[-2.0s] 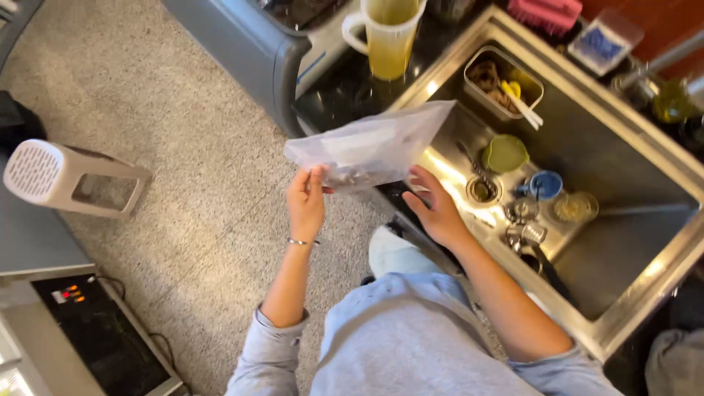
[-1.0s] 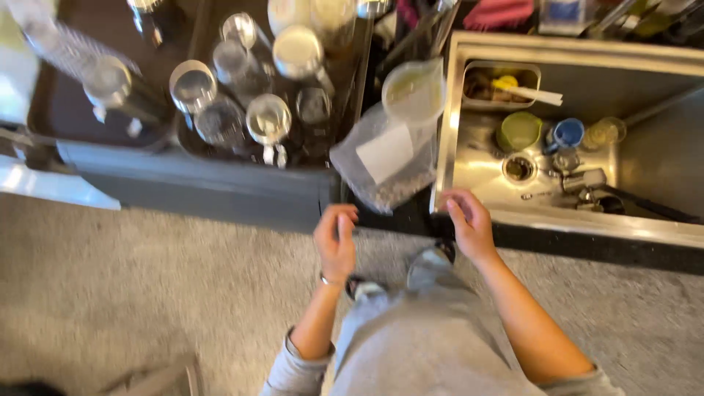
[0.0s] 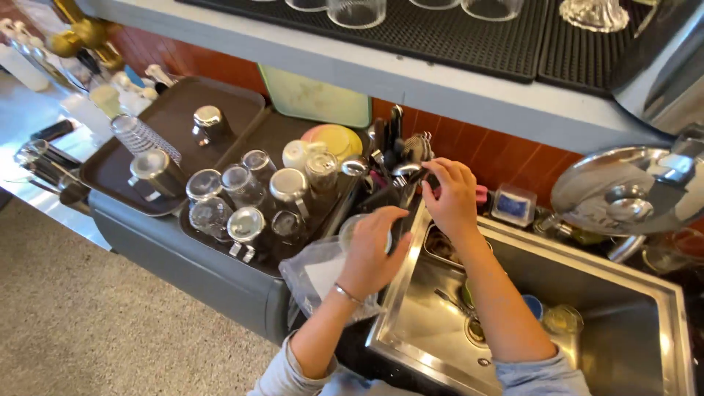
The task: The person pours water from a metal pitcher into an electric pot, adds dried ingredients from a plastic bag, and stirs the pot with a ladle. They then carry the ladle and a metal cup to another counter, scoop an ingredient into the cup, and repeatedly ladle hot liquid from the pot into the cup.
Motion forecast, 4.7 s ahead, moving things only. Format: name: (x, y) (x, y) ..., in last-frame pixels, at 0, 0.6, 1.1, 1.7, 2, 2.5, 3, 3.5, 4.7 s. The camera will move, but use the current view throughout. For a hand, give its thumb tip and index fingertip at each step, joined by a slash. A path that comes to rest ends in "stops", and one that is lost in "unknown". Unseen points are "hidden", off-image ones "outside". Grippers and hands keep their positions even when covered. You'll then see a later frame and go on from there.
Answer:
steel ladle: (407, 176) (431, 138) (417, 316) outside outside outside outside outside outside
left hand: (410, 236)/(403, 213) (409, 258)/(408, 234) (426, 295)/(438, 279) outside outside outside outside outside outside
right hand: (425, 183)/(428, 165) (460, 118)/(460, 118) (421, 305)/(424, 303) outside outside outside outside outside outside

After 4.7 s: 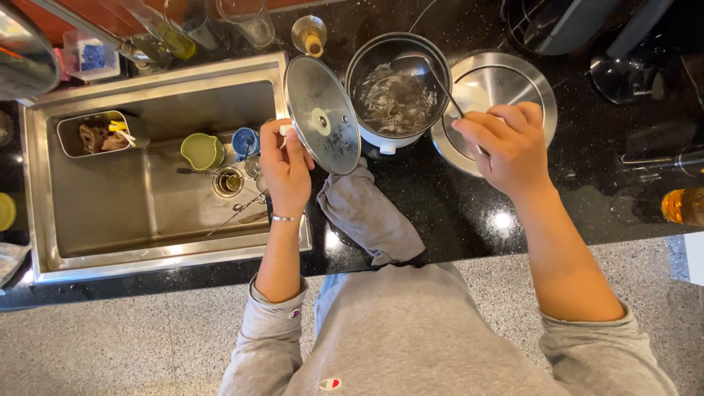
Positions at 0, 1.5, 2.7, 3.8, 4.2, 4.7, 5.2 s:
steel ladle: (440, 86) (437, 109) (427, 117) (435, 101) (447, 85) (460, 83) (441, 80)
glass pot lid with white handle: (322, 116) (321, 130) (316, 141) (310, 146) (310, 139) (312, 121) (310, 129)
left hand: (294, 130)/(294, 127) (291, 145)/(294, 140) (287, 155)/(291, 153) (284, 163)/(287, 159) (288, 154)/(290, 147) (293, 131)/(297, 129) (290, 154)/(288, 144)
right hand: (469, 135)/(457, 126) (467, 149)/(461, 144) (459, 159)/(452, 153) (468, 139)/(462, 135) (481, 123)/(472, 120) (495, 120)/(485, 118) (464, 116)/(457, 113)

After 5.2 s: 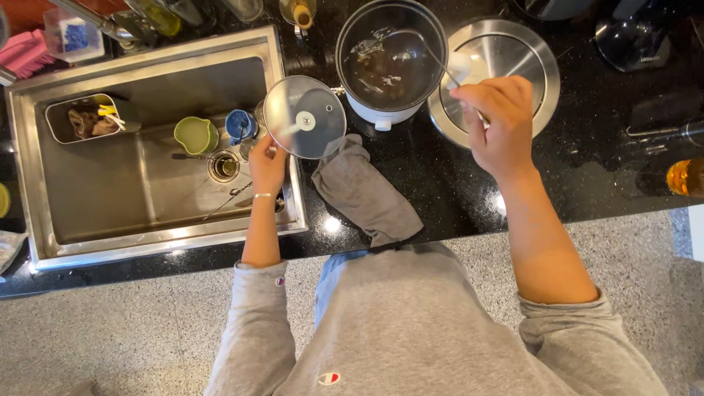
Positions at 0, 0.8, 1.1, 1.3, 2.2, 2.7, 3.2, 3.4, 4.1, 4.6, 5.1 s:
steel ladle: (438, 62) (444, 66) (459, 60) (460, 63) (441, 102) (419, 82) (455, 90) (448, 70) (473, 76) (460, 81) (467, 89)
glass pot lid with white handle: (305, 118) (323, 133) stops
gray cloth: (366, 192) (465, 177) (551, 155) (572, 153) (564, 178) stops
left hand: (286, 144)/(283, 135) (420, 215)/(422, 183) (499, 205)/(499, 187) (532, 196)/(548, 168) (387, 207)/(392, 201) (384, 208)/(389, 203) (380, 207)/(386, 201) (379, 208)/(385, 202) (383, 207)/(388, 203) (381, 204)/(387, 201) (388, 203)/(395, 200)
right hand: (463, 99)/(455, 96) (472, 105)/(464, 97) (476, 106)/(473, 95) (480, 107)/(474, 98) (468, 142)/(461, 138) (441, 115)/(430, 109) (479, 126)/(471, 122) (467, 102)/(461, 102) (495, 115)/(489, 113) (489, 122)/(482, 119) (519, 129)/(509, 124)

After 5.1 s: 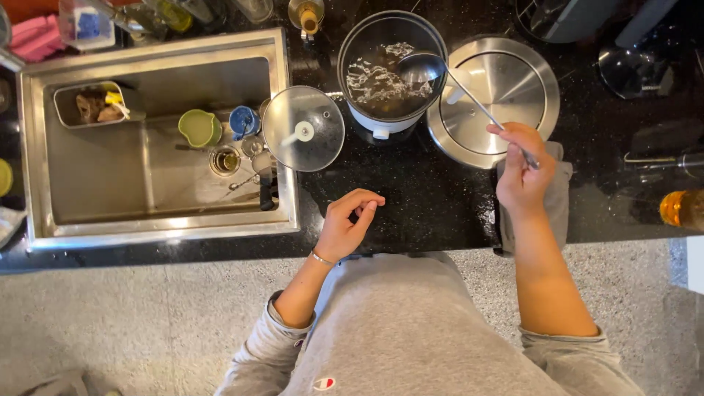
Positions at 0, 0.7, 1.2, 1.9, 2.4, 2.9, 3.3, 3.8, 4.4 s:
steel ladle: (464, 92) (437, 45) (155, 164) (55, 181) (87, 149) (42, 183) (42, 183) outside outside
left hand: (373, 202)/(380, 199) (273, 241)/(276, 233) (131, 336)/(138, 329) (46, 328)/(51, 322) (13, 302)/(21, 296) outside outside outside outside
right hand: (512, 138)/(502, 133) (495, 81)/(490, 72) (183, 166)/(187, 167) (70, 178)/(71, 183) (110, 180)/(104, 168) (73, 213)/(83, 215) (72, 208)/(75, 212) outside outside

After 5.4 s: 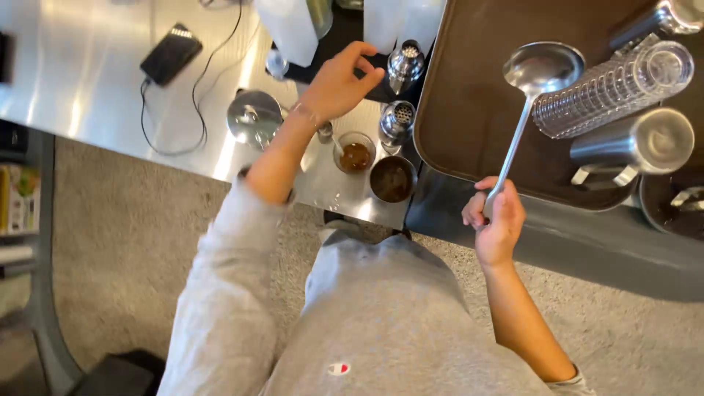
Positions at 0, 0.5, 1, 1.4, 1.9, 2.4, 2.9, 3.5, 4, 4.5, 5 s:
steel ladle: (521, 126) (515, 106) (510, 95) (513, 95) (527, 98) (536, 133) (551, 227) outside outside outside outside
steel shaker cup: (403, 75) (403, 75) (403, 75) (403, 75) (414, 52) (320, 53) (406, 254) outside outside outside outside
steel shaker strainer top: (407, 58) (422, 47) (381, 31) (369, 66) (369, 55) (369, 55) (369, 55) hidden hidden hidden hidden
left hand: (381, 76)/(373, 51) (423, 64)/(425, 33) (389, 36)/(374, 18) (373, 76)/(368, 52) (403, 69)/(429, 34) (323, 108)/(298, 20) (392, 266)/(435, 209) outside outside outside outside
right hand: (504, 193)/(480, 188) (482, 166)/(463, 159) (480, 151)/(464, 148) (478, 155)/(465, 149) (488, 158)/(474, 152) (493, 185)/(480, 180) (508, 276)/(493, 267) outside outside outside outside

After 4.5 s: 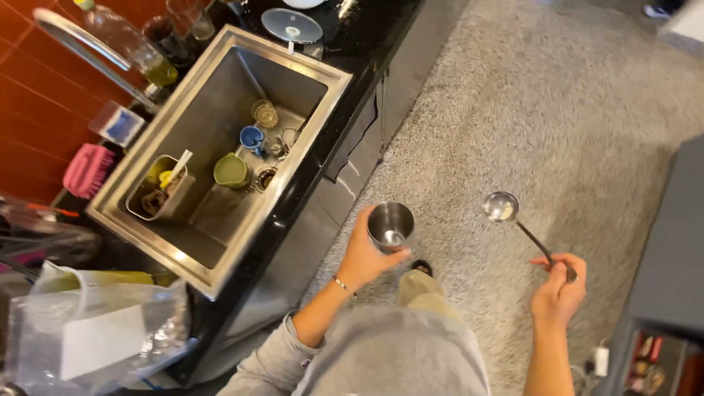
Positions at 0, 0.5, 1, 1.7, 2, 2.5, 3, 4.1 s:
steel ladle: (528, 234) (514, 12) outside outside outside outside outside outside
steel shaker cup: (391, 227) (400, 44) outside outside outside outside stops
left hand: (408, 251)/(378, 203) (415, 74)/(387, 27) outside outside outside outside outside outside
right hand: (561, 260)/(553, 256) (564, 21)/(551, 25) outside outside outside outside outside outside

